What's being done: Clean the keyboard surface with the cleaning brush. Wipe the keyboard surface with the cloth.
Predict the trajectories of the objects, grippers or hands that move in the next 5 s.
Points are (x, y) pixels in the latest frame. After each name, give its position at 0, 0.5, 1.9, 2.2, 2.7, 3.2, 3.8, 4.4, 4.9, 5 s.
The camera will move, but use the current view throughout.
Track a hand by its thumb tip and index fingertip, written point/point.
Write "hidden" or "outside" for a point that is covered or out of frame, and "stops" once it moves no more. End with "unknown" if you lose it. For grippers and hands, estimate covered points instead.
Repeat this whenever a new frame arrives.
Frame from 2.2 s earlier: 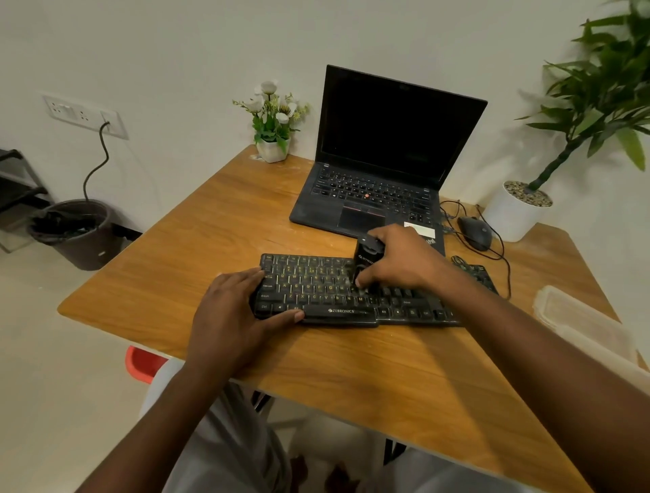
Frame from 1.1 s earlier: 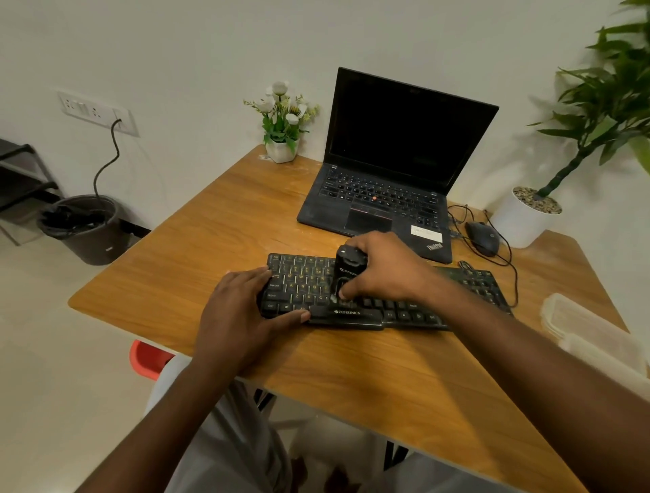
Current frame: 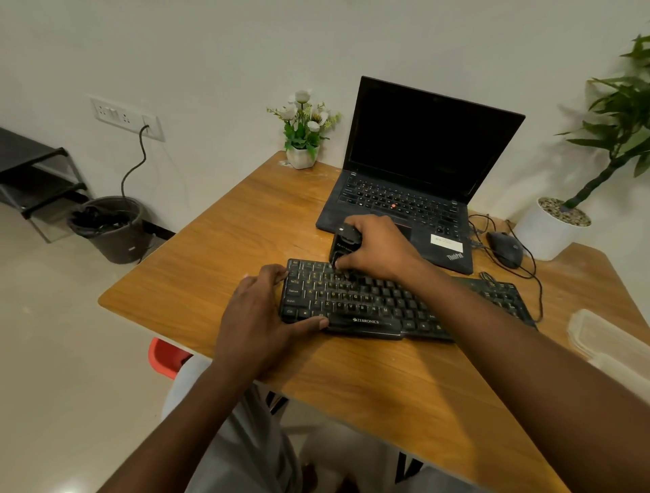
black cleaning brush: (344, 245) (321, 284) (297, 245) (295, 281) (318, 234) (404, 244) (531, 395) (568, 450) (568, 455) (568, 455)
left hand: (326, 322)/(284, 269) (324, 322)/(284, 275) (317, 319)/(274, 273) (316, 317)/(273, 270) (318, 319)/(273, 272) (316, 322)/(285, 267) (388, 351)/(383, 317) (503, 416)/(497, 383) (542, 427)/(535, 394) (557, 431)/(547, 395)
right hand: (337, 266)/(345, 248) (317, 308)/(316, 282) (290, 267)/(294, 244) (291, 303)/(291, 279) (312, 257)/(314, 235) (386, 260)/(398, 234) (549, 384)/(530, 378) (599, 444)/(603, 466) outside outside

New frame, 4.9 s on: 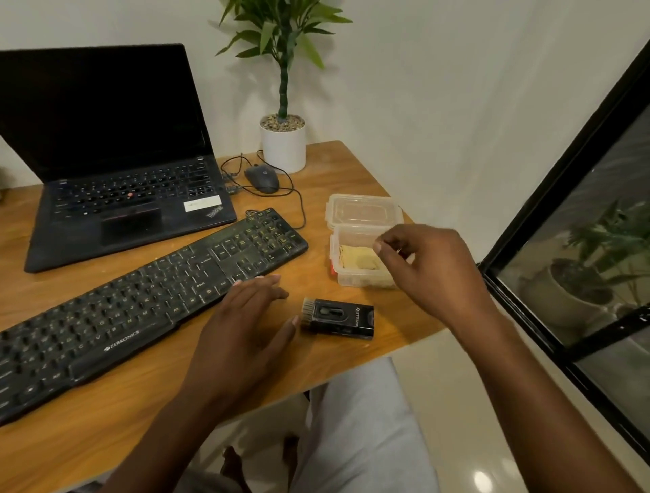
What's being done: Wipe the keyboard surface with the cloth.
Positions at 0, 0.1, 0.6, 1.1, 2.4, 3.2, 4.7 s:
yellow cloth: (363, 259) (363, 259) (358, 257) (356, 229) (36, 353) (53, 300) (24, 338)
left hand: (295, 321)/(290, 295) (306, 315)/(299, 290) (311, 308)/(304, 285) (282, 305)/(277, 276) (10, 413)/outside (6, 413)/outside (20, 405)/outside
right hand: (379, 241)/(377, 248) (379, 238)/(369, 234) (376, 255)/(362, 239) (376, 220)/(361, 206) (52, 391)/outside (89, 293)/(45, 284) (69, 331)/(8, 324)

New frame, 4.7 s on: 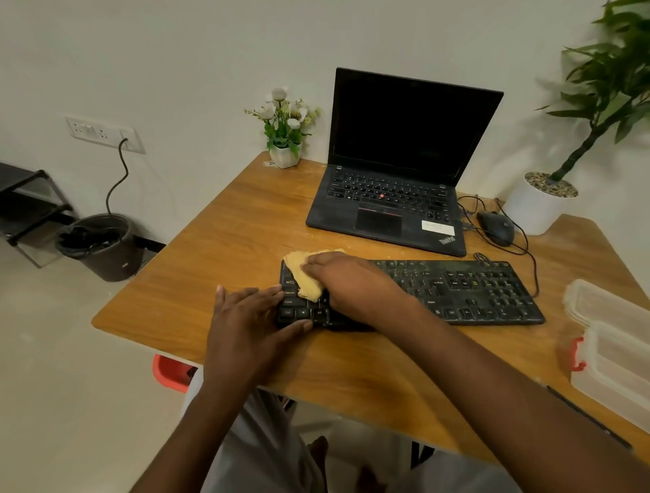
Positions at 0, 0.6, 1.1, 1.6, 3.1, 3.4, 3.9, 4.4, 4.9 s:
yellow cloth: (307, 272) (383, 262) (300, 271) (431, 269) (434, 267) (463, 274) (460, 272) (446, 266) (436, 267)
left hand: (309, 323)/(283, 290) (310, 322)/(281, 288) (309, 323)/(285, 293) (313, 326)/(283, 295) (385, 325)/(368, 286) stops
right hand: (333, 284)/(303, 258) (393, 262)/(377, 242) (314, 277)/(301, 257) (450, 276)/(428, 253) (454, 282)/(433, 263) (486, 280)/(458, 264) (481, 281)/(458, 262) (454, 280)/(448, 264) (451, 283)/(440, 265)

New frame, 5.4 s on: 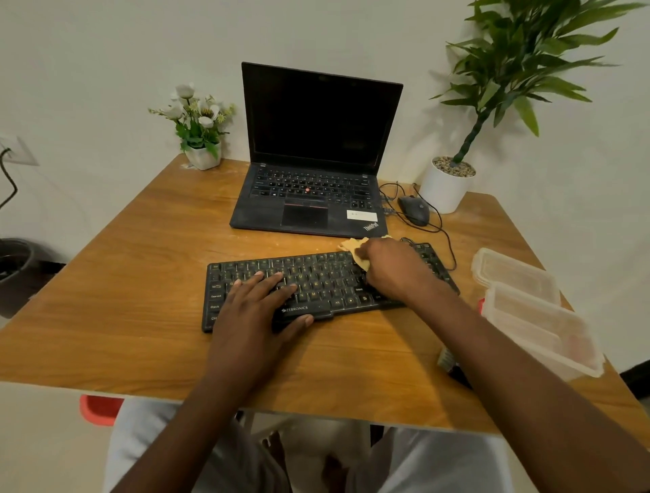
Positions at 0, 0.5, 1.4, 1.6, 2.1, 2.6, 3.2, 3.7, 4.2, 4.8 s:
yellow cloth: (359, 251) (362, 253) (389, 273) (378, 273) (380, 283) (387, 288) (421, 274) (404, 262) (399, 257) (401, 253)
left hand: (310, 315)/(294, 279) (309, 315)/(294, 280) (308, 313)/(292, 278) (309, 311)/(291, 278) (307, 313)/(290, 278) (308, 312)/(291, 280) (310, 316)/(296, 279) (372, 303)/(364, 268) stops
right hand: (370, 269)/(358, 253) (377, 270)/(358, 248) (399, 293)/(381, 261) (390, 286)/(380, 270) (390, 298)/(374, 274) (400, 299)/(379, 278) (441, 277)/(420, 259) (419, 286)/(404, 263) (417, 276)/(400, 251) (422, 261)/(401, 244)

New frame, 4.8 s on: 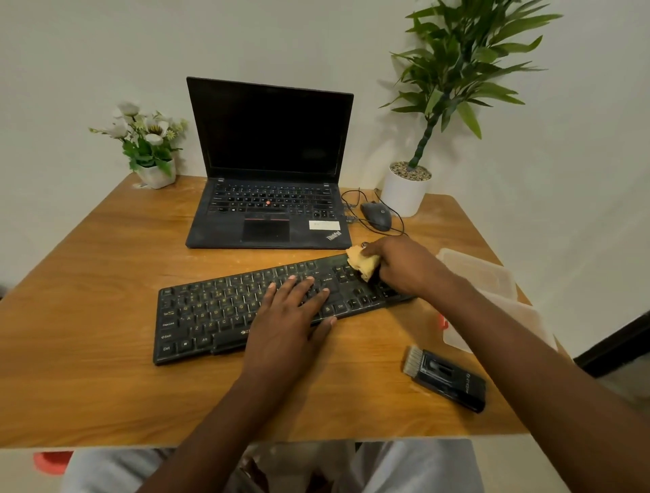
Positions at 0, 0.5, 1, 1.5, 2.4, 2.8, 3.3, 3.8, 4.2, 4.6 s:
yellow cloth: (363, 261) (373, 256) (369, 263) (386, 259) (376, 260) (387, 288) (384, 289) (378, 286) (372, 295) (296, 316)
left hand: (334, 314)/(326, 282) (333, 313)/(326, 281) (332, 314)/(325, 283) (333, 314)/(325, 284) (333, 313)/(324, 282) (332, 313)/(325, 282) (333, 314)/(325, 283) (334, 314)/(322, 280) (273, 322)/(250, 283) (260, 329)/(239, 291)
right hand: (383, 268)/(363, 251) (393, 257)/(373, 248) (387, 269)/(368, 260) (403, 265)/(385, 251) (390, 277)/(378, 257) (397, 299)/(396, 294) (392, 311)/(389, 304) (389, 304)/(384, 291) (377, 317)/(374, 305) (300, 337)/(289, 320)

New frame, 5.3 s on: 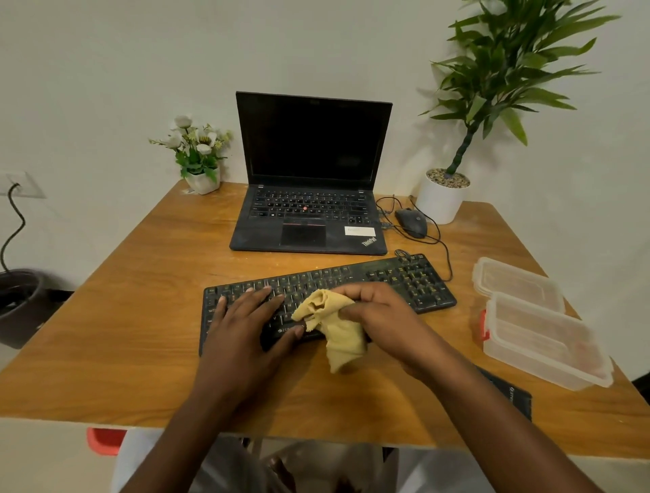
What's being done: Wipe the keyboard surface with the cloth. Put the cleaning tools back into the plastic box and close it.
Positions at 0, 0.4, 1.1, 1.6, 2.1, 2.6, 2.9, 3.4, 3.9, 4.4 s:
black external keyboard: (329, 298) (329, 298) (328, 299) (327, 299) (318, 280) (315, 275) stops
yellow cloth: (333, 325) (369, 344) (411, 371) stops
left hand: (298, 328)/(283, 291) (296, 311)/(298, 287) (234, 308)/(227, 290) (212, 295)/(208, 299) (197, 265)/(206, 273) (206, 258)/(209, 268) (205, 258)/(209, 266) (206, 257)/(209, 267) (211, 249)/(199, 240) (321, 286)/(325, 279)
right hand: (344, 311)/(318, 301) (379, 327)/(360, 322) (428, 277)/(423, 269) (427, 265)/(433, 263) (421, 264)/(427, 274) (412, 261)/(423, 275) (412, 263)/(421, 275) (414, 263)/(423, 276) (416, 258)/(423, 256) (418, 302)/(417, 293)

